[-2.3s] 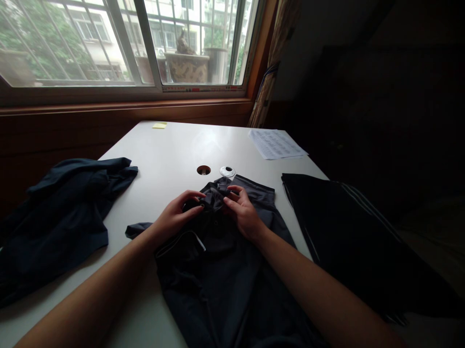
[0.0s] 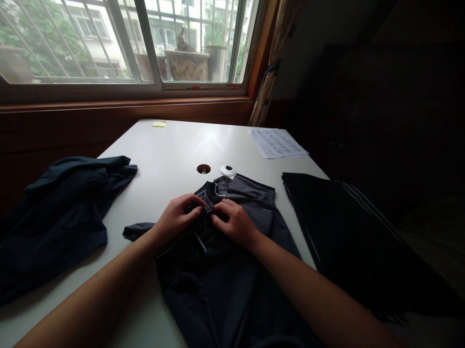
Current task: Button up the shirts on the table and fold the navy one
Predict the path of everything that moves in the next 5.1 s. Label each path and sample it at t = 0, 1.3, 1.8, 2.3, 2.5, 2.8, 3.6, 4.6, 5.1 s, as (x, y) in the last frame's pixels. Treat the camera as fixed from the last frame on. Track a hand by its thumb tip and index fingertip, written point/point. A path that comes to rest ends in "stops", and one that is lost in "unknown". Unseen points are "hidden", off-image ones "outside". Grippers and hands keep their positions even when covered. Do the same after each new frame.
left hand: (202, 209)/(205, 208) (205, 213)/(208, 212) (203, 210)/(201, 216) (206, 212)/(205, 217) (207, 212)/(206, 217) (204, 210)/(203, 215) (204, 206)/(207, 206) (208, 218)/(212, 213) (207, 213)/(209, 203)
right hand: (214, 217)/(213, 217) (208, 223)/(213, 220) (210, 218)/(210, 214) (210, 218)/(209, 214) (211, 219)/(209, 214) (209, 220)/(210, 214) (219, 211)/(218, 213) (224, 207)/(225, 208) (218, 211)/(218, 213)

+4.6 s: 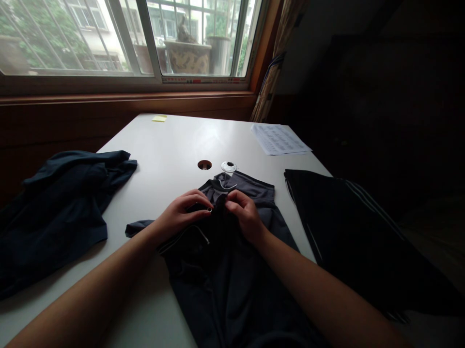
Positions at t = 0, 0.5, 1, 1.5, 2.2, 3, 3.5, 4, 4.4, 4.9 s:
left hand: (210, 214)/(214, 209) (208, 209)/(211, 199) (208, 210)/(211, 204) (205, 212)/(209, 212) (202, 208)/(209, 206) (193, 195)/(200, 196) (189, 190)/(190, 190) (195, 198)/(203, 194) (201, 209)/(211, 204) (203, 207)/(208, 204)
right hand: (226, 203)/(227, 205) (220, 208)/(219, 209) (217, 208)/(216, 210) (220, 204)/(221, 208) (222, 205)/(213, 191) (216, 218)/(219, 214) stops

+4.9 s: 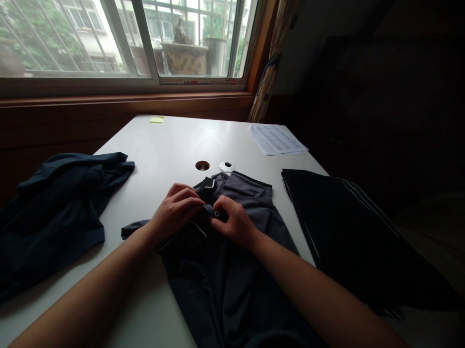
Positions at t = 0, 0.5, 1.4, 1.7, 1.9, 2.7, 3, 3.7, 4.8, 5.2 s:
left hand: (201, 208)/(206, 205) (197, 204)/(199, 204) (201, 209)/(203, 205) (208, 217)/(208, 210) (206, 215)/(208, 214) (205, 217)/(207, 217) (205, 218)/(207, 219) (202, 215)/(207, 214) (204, 215)/(207, 212) (203, 209)/(207, 206)
right hand: (213, 218)/(217, 215) (212, 217)/(215, 210) (214, 212)/(214, 215) (215, 210)/(216, 213) (216, 209)/(217, 213) (216, 208)/(218, 213) (220, 206)/(221, 209) (215, 209)/(215, 209) (216, 212)/(220, 214) (226, 196)/(222, 195)

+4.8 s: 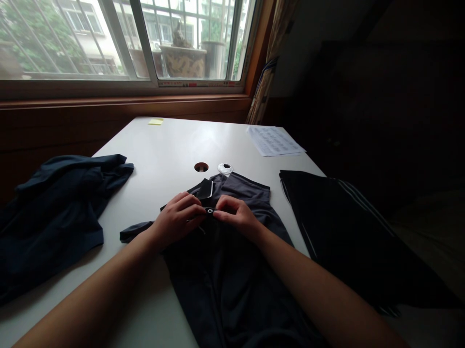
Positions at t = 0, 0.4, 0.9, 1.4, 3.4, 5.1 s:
dark gray polo shirt with white trim: (229, 262) (231, 267) (227, 275) (228, 285) (56, 225) outside
black collared shirt: (352, 242) (352, 242) (352, 242) (352, 242) (352, 242) (337, 267)
left hand: (203, 217)/(205, 214) (202, 211)/(206, 208) (190, 201)/(188, 183) (182, 199)/(176, 197) (96, 177)/(69, 162) unknown
right hand: (214, 214)/(219, 215) (225, 198)/(221, 197) (229, 198)/(231, 184) (231, 220)/(235, 200) (284, 237)/(275, 226) unknown

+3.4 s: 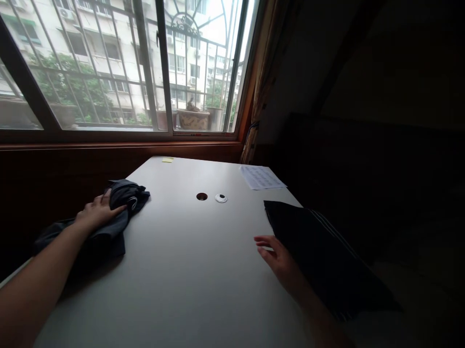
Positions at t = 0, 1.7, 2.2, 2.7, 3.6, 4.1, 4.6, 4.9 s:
black collared shirt: (323, 256) (295, 267) (316, 218) (306, 237) (228, 293) (228, 290) (222, 266) (220, 267)
right hand: (260, 246)/(255, 240) (309, 194)/(307, 194) unknown

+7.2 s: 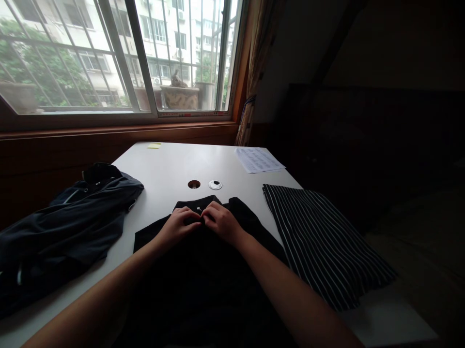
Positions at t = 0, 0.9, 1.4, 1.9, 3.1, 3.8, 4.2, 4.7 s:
right hand: (205, 218)/(202, 219) (203, 220)/(203, 221) (204, 223)/(201, 219) (201, 229)/(201, 223) (203, 228)/(199, 222) (210, 222)/(207, 221) (214, 217)/(208, 216) (212, 216)/(209, 217)

